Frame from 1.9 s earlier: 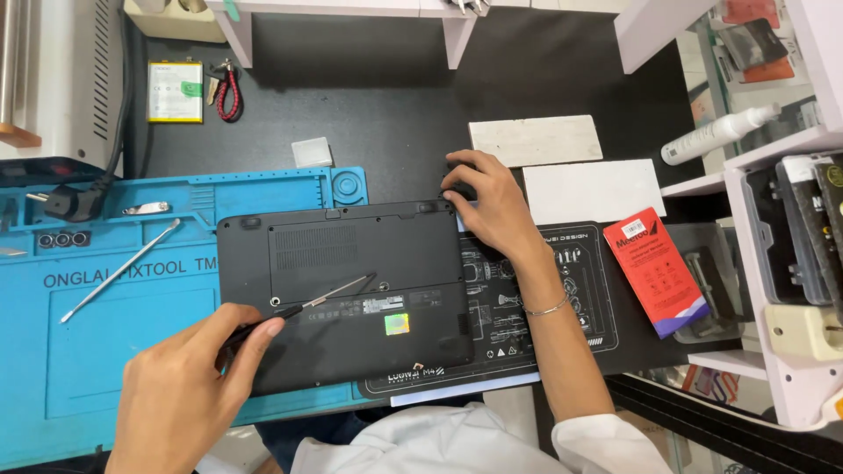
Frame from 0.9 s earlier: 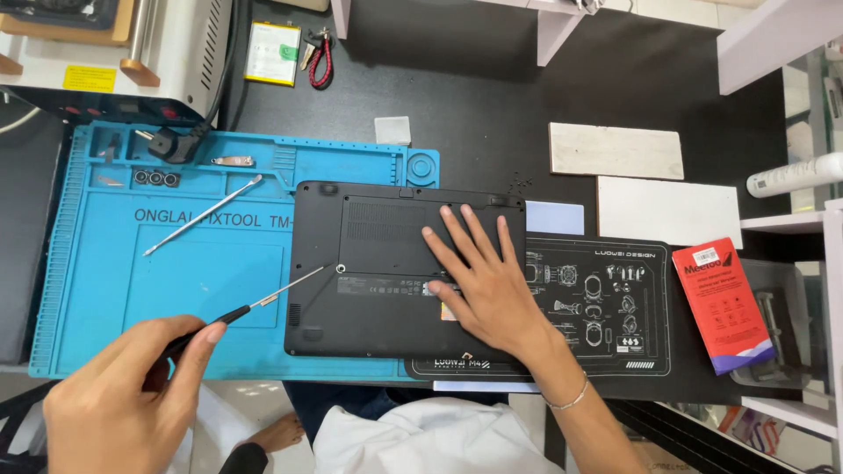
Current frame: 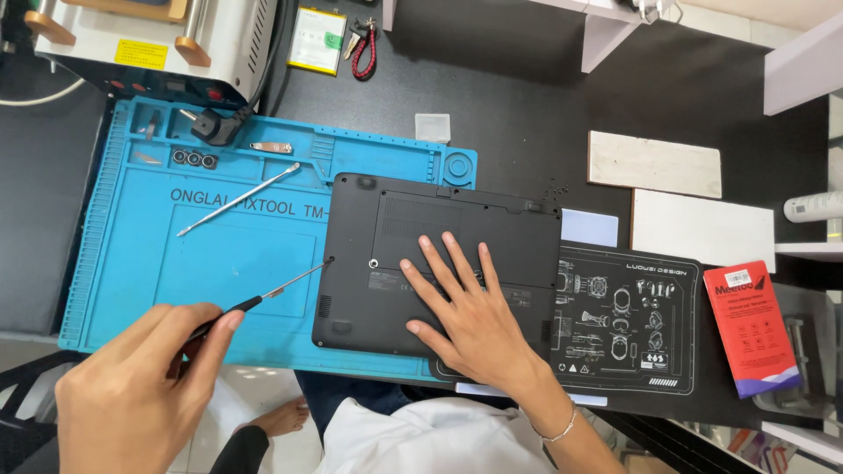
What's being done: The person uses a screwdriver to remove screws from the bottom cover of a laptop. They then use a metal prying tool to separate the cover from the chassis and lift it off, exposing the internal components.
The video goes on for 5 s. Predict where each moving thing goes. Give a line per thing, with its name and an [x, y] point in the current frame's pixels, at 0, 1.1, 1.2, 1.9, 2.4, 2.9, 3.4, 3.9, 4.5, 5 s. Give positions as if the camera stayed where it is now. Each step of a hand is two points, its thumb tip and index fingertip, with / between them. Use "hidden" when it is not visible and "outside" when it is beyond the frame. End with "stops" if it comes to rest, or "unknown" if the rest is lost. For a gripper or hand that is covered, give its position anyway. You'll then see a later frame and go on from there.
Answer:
black-handled precision screwdriver: [248, 304] [281, 253] [270, 240] [271, 175] [299, 154] [312, 165] [312, 256] [318, 279] [326, 308] [355, 384]
left hand: [231, 323]/[211, 318] [268, 272]/[248, 261] [252, 257]/[229, 250] [261, 186]/[237, 183] [288, 165]/[272, 160] [293, 178]/[270, 171] [293, 273]/[274, 259] [296, 306]/[279, 294] [313, 335]/[303, 315] [327, 409]/[325, 392]
right hand: [408, 327]/[404, 264] [406, 326]/[401, 264] [405, 326]/[400, 264] [401, 324]/[396, 261] [401, 325]/[396, 260] [402, 328]/[399, 263] [419, 326]/[416, 264] [455, 327]/[463, 284] [464, 320]/[477, 290] [453, 334]/[463, 284]

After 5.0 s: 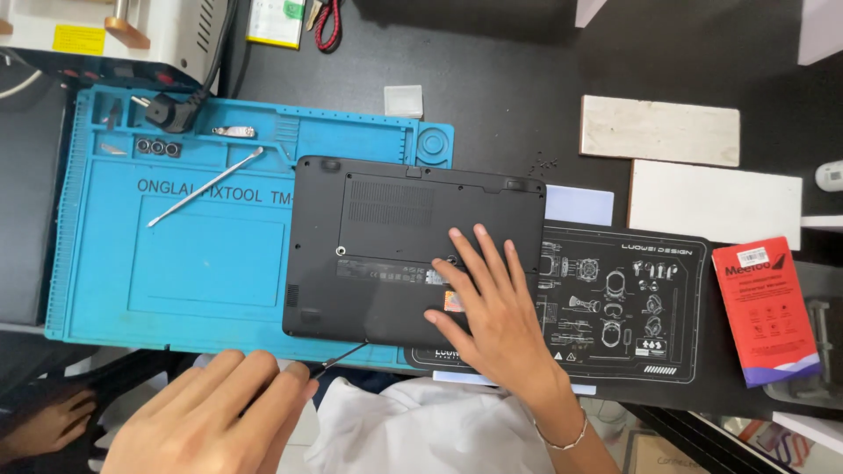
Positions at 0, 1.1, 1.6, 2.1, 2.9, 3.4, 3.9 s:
left hand: [290, 394]/[286, 378] [323, 406]/[340, 364] [309, 392]/[326, 354] [316, 393]/[327, 364] [334, 391]/[345, 362] [340, 385]/[339, 368] [332, 391]/[328, 380]
right hand: [429, 315]/[438, 264] [393, 351]/[389, 296] [390, 355]/[382, 300] stops

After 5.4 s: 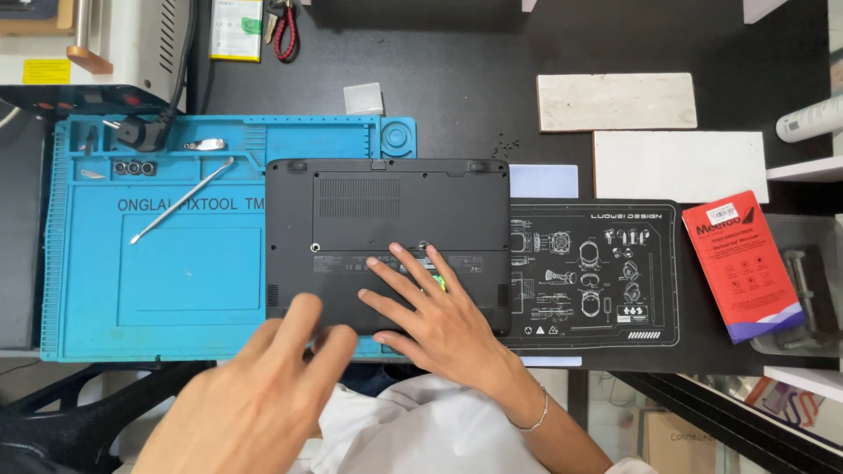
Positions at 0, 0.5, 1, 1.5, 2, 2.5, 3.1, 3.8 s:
black-handled precision screwdriver: [311, 350] [284, 341] [302, 352] [296, 336] [272, 330] [192, 356] [205, 352] [231, 352]
tiny black screw: hidden hidden [379, 326] [429, 271] [485, 140] hidden hidden hidden
left hand: [303, 391]/[320, 342] [281, 385]/[289, 338] [283, 388]/[258, 365] [275, 354]/[254, 334] [256, 347]/[235, 331] [180, 380]/[139, 393] [191, 384]/[157, 388] [198, 409]/[200, 360]
right hand: [376, 343]/[363, 293] [375, 343]/[362, 293] [382, 335]/[382, 317] [439, 276]/[438, 272] [490, 143]/[492, 136] [453, 188]/[457, 144] [413, 295]/[408, 245] [417, 295]/[412, 247]

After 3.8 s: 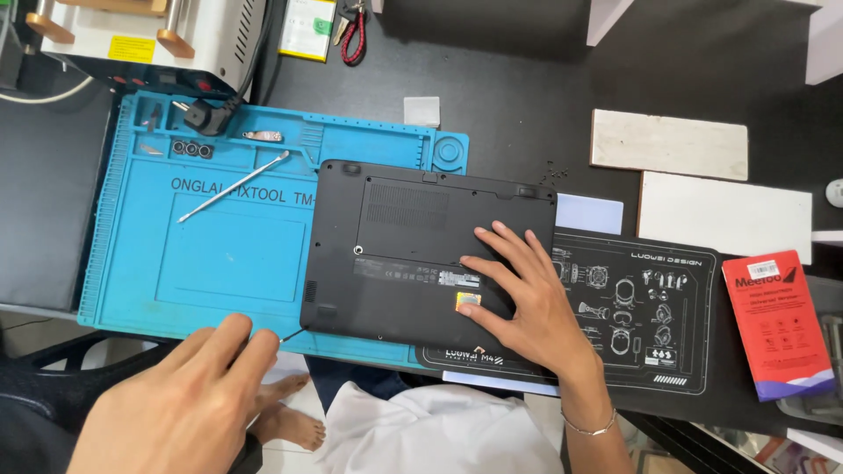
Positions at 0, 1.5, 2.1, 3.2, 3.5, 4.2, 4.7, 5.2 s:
black-handled precision screwdriver: [281, 340] [264, 332] [264, 338] [273, 336] [265, 342] [255, 335] [258, 333] [252, 342]
left hand: [244, 390]/[253, 343] [260, 360]/[235, 341] [253, 361]/[236, 341] [246, 380]/[229, 352] [208, 405]/[234, 340] [241, 373]/[220, 342] [238, 375]/[217, 360] [226, 381]/[220, 347]

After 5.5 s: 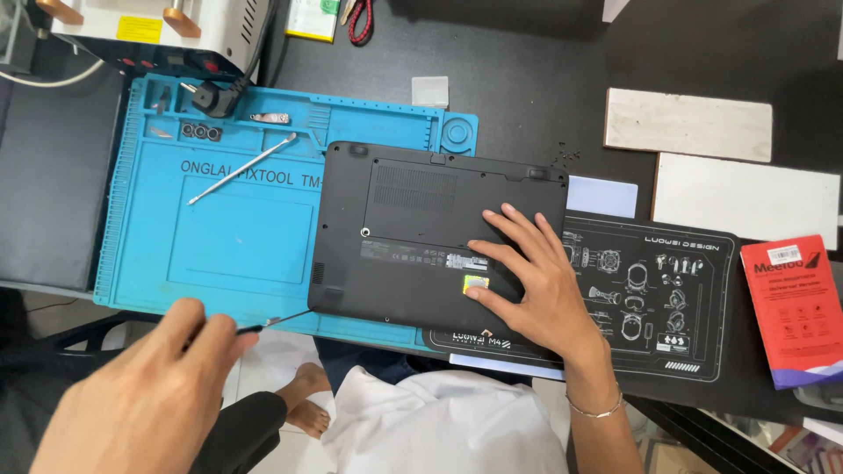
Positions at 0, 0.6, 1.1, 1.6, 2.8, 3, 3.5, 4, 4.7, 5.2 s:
black-handled precision screwdriver: [253, 329] [314, 328] [373, 321] [370, 308] [375, 265] [370, 262] [384, 256] [410, 229] [415, 160] [431, 139]
tiny black screw: [311, 309] [411, 299] [480, 307] [588, 184] hidden hidden hidden hidden hidden hidden
left hand: [238, 353]/[206, 354] [288, 355]/[267, 335] [346, 338]/[334, 313] [349, 315]/[334, 296] [350, 272]/[343, 275] [350, 268]/[341, 269] [371, 263]/[361, 257] [398, 237]/[385, 221] [404, 159]/[393, 145] [429, 120]/[417, 129]
right hand: [470, 294]/[471, 246] [473, 308]/[478, 264] [485, 315]/[482, 303] [592, 196]/[593, 183] [573, 229]/[580, 194] [568, 230]/[580, 187] [563, 237]/[582, 179] [574, 238]/[594, 183] [573, 225]/[590, 205] [571, 227]/[589, 208]

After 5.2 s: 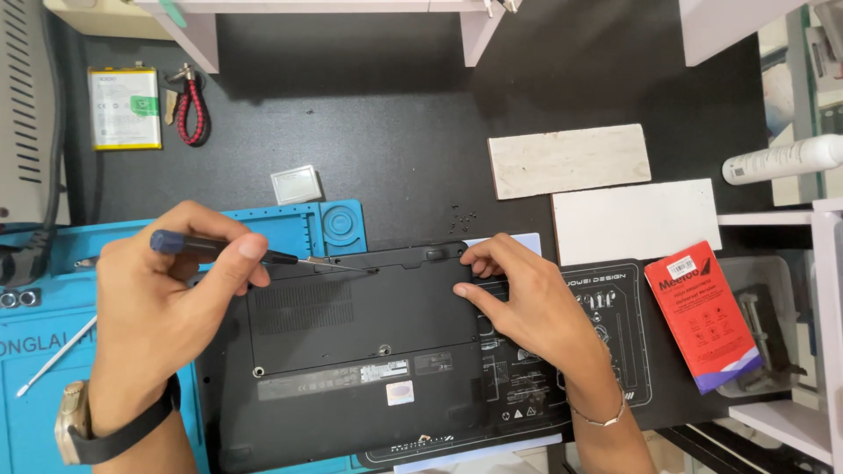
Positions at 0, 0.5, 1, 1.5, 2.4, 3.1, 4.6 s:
black-handled precision screwdriver: [267, 255] [327, 186] [320, 208] [236, 222] [268, 233] [270, 233] [281, 241]
left hand: [257, 238]/[247, 247] [345, 161]/[325, 190] [343, 191]/[321, 201] [226, 197]/[237, 205] [242, 249]/[246, 231] [238, 247]/[254, 238] [308, 307]/[287, 255]
right hand: [456, 291]/[469, 264] [458, 291]/[471, 263] [458, 289]/[469, 261] [468, 292]/[471, 256] [476, 347]/[453, 280] [471, 341]/[450, 265] [436, 306]/[439, 236]

